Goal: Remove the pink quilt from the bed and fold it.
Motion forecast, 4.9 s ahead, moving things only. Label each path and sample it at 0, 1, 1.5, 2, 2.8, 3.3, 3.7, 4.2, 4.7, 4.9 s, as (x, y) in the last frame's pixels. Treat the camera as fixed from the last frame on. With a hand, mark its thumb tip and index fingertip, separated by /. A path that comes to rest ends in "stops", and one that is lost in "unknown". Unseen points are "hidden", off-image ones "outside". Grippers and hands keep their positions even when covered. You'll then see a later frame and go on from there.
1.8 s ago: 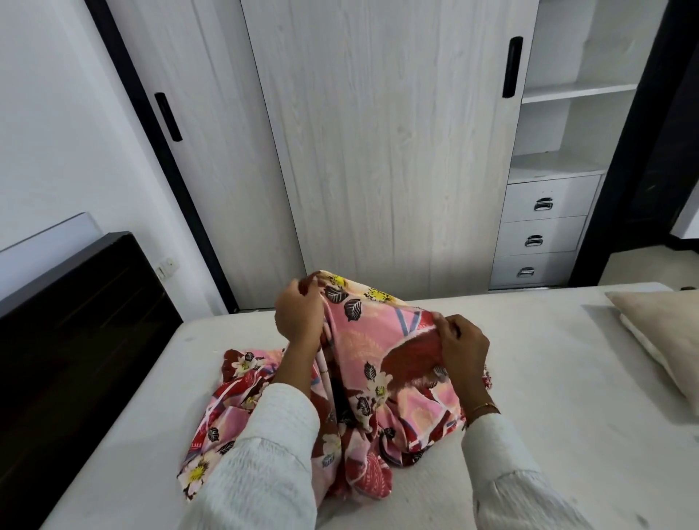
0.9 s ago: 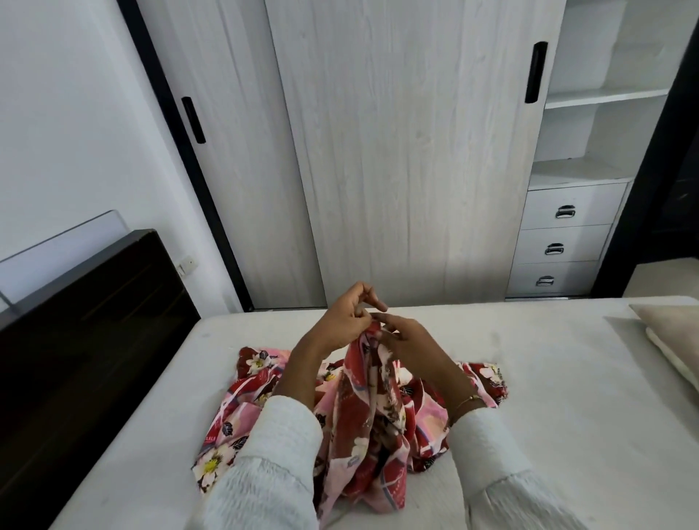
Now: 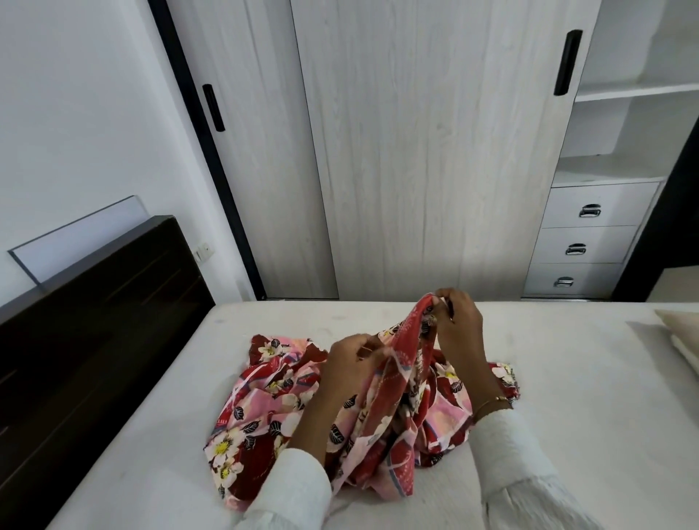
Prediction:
pink and red floral quilt: (366, 410) (361, 403) (363, 406) (362, 402) (367, 403) (365, 403) (371, 381) (370, 416) (365, 420) (366, 420)
left hand: (386, 347)/(385, 345) (380, 314)/(374, 303) (339, 344)/(346, 344) (343, 341)/(341, 336) (383, 323)/(375, 318) (344, 336)/(340, 332) (321, 236)/(321, 240) (373, 321)/(375, 321) (361, 328)/(366, 329) (359, 323)/(366, 322)
right hand: (438, 295)/(434, 294) (390, 304)/(388, 305) (407, 297)/(405, 296) (427, 296)/(424, 298) (420, 299)/(412, 296) (473, 309)/(468, 305) (455, 266)/(459, 259) (388, 309)/(391, 308) (373, 321)/(369, 305) (369, 323)/(365, 300)

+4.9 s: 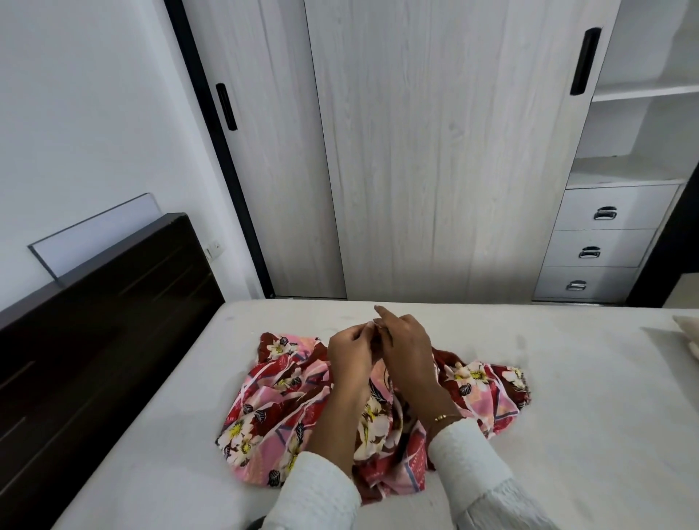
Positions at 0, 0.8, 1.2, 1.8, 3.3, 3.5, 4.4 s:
pink and red floral quilt: (377, 421) (370, 419) (367, 422) (313, 418) (180, 330) (193, 324) (213, 320)
left hand: (371, 324)/(378, 323) (336, 325)/(342, 322) (318, 339)/(329, 345) (177, 274)/(195, 280) (41, 94)/(44, 104) (70, 107)/(72, 115) (110, 123)/(118, 132)
right hand: (381, 324)/(377, 300) (369, 331)/(356, 301) (333, 347)/(325, 338) (231, 331)/(212, 331) (166, 170)/(124, 183) (152, 199)/(135, 199) (191, 229)/(190, 229)

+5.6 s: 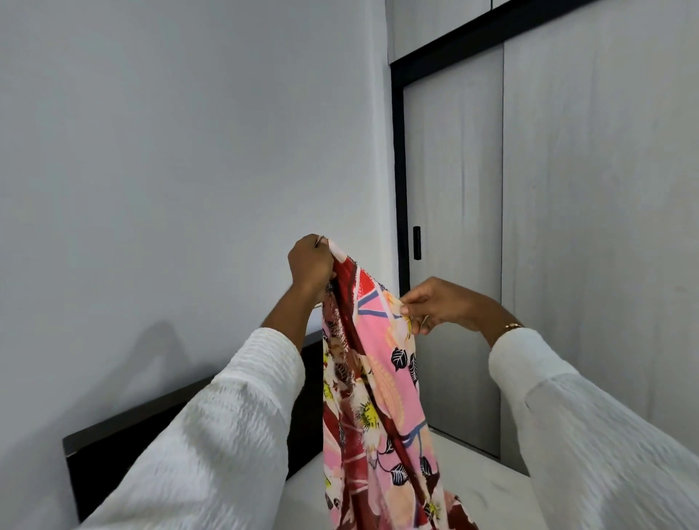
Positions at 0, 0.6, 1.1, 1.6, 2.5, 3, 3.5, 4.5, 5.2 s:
pink and red floral quilt: (379, 410) (357, 430) (349, 409) (412, 249) (382, 326) (364, 367) (355, 382) (364, 404) (364, 439)
left hand: (317, 244)/(333, 252) (289, 251)/(304, 259) (303, 263)/(308, 268) (296, 104)/(295, 115) (326, 224)/(331, 225) (336, 232)/(347, 234) (348, 238)/(361, 243) (353, 245)/(362, 250) (352, 246)/(360, 248)
right hand: (399, 311)/(396, 316) (377, 325)/(383, 327) (380, 338)/(388, 330) (402, 87)/(400, 99) (405, 229)/(407, 229) (389, 313)/(392, 315) (380, 323)/(381, 343) (345, 415)/(339, 416) (384, 428)/(383, 425)

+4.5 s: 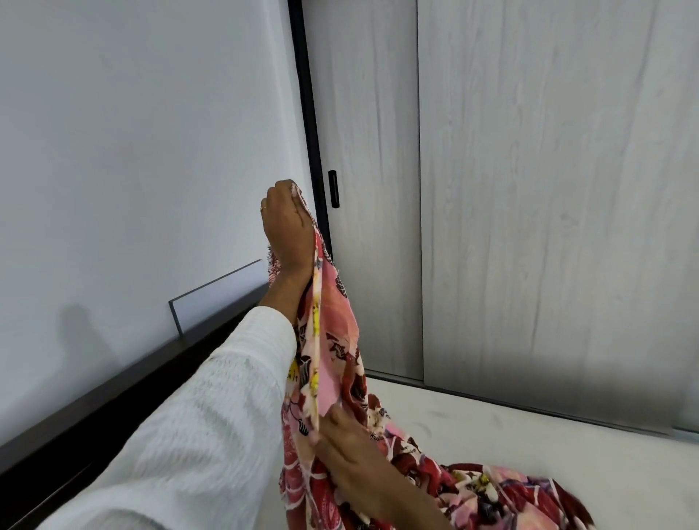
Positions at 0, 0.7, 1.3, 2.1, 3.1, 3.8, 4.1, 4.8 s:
pink and red floral quilt: (333, 404) (335, 441) (330, 441) (355, 391) (364, 362) (366, 364) (368, 374) (390, 402)
left hand: (285, 188)/(296, 195) (283, 190)/(293, 192) (275, 193)/(287, 196) (232, 241)/(242, 241) (185, 234)/(200, 228) (191, 228)/(202, 217) (331, 196)/(340, 214) (425, 287)/(401, 271)
right hand: (311, 425)/(300, 425) (350, 413)/(346, 408) (332, 397)/(331, 395) (452, 308)/(446, 306) (466, 258)/(469, 263) (494, 241)/(480, 237) (417, 235)/(401, 230) (397, 261)/(399, 264)

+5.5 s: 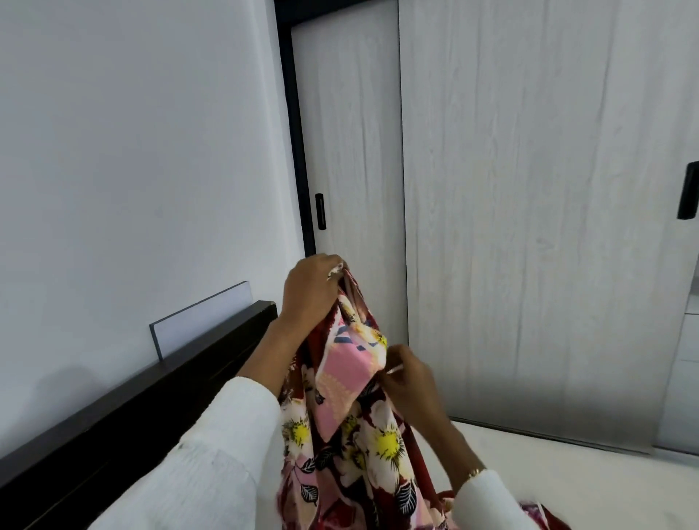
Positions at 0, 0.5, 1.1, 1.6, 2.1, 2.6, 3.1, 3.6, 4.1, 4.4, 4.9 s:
pink and red floral quilt: (349, 437) (326, 460) (333, 475) (339, 494) (343, 497) (350, 496) (359, 379) (370, 247) (385, 278) (388, 325) (352, 341)
left hand: (333, 266)/(342, 260) (307, 275)/(318, 271) (296, 281)/(310, 281) (289, 278)/(303, 275) (296, 277)/(311, 274) (298, 275)/(313, 272) (249, 249)/(261, 244) (191, 97)/(203, 87) (267, 181)/(282, 190) (289, 151)/(302, 179) (355, 216)/(356, 217)
right hand: (373, 368)/(378, 352) (336, 406)/(334, 393) (340, 399)/(349, 400) (322, 441)/(320, 442) (350, 468)/(343, 464) (367, 429)/(364, 431) (439, 262)/(439, 260) (479, 15)/(472, 14) (513, 88)/(496, 78) (412, 148)/(393, 148) (358, 204)/(357, 208)

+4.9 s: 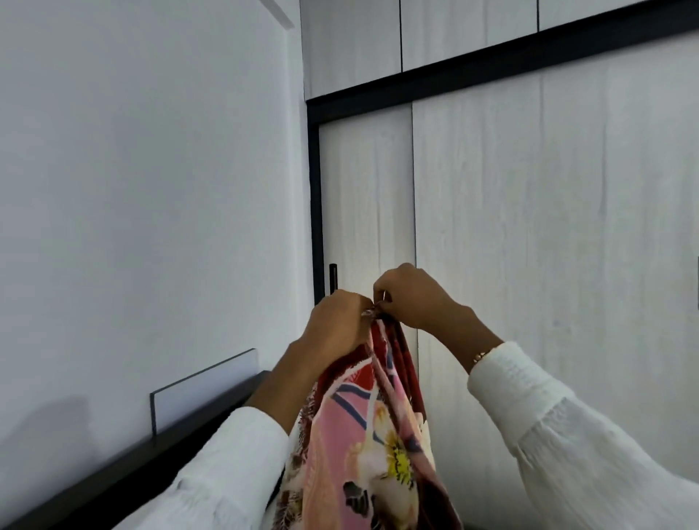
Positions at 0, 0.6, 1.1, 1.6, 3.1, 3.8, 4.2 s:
pink and red floral quilt: (366, 443) (353, 462) (316, 499) outside outside outside outside
left hand: (374, 307)/(374, 307) (328, 306)/(338, 305) (285, 305)/(297, 298) (290, 326)/(301, 317) (417, 399)/(419, 398) (455, 450)/(460, 464) (458, 451)/(452, 458)
right hand: (377, 296)/(375, 299) (365, 402)/(363, 400) outside outside (498, 429)/(475, 419) (479, 450)/(470, 433) (462, 450)/(463, 423)

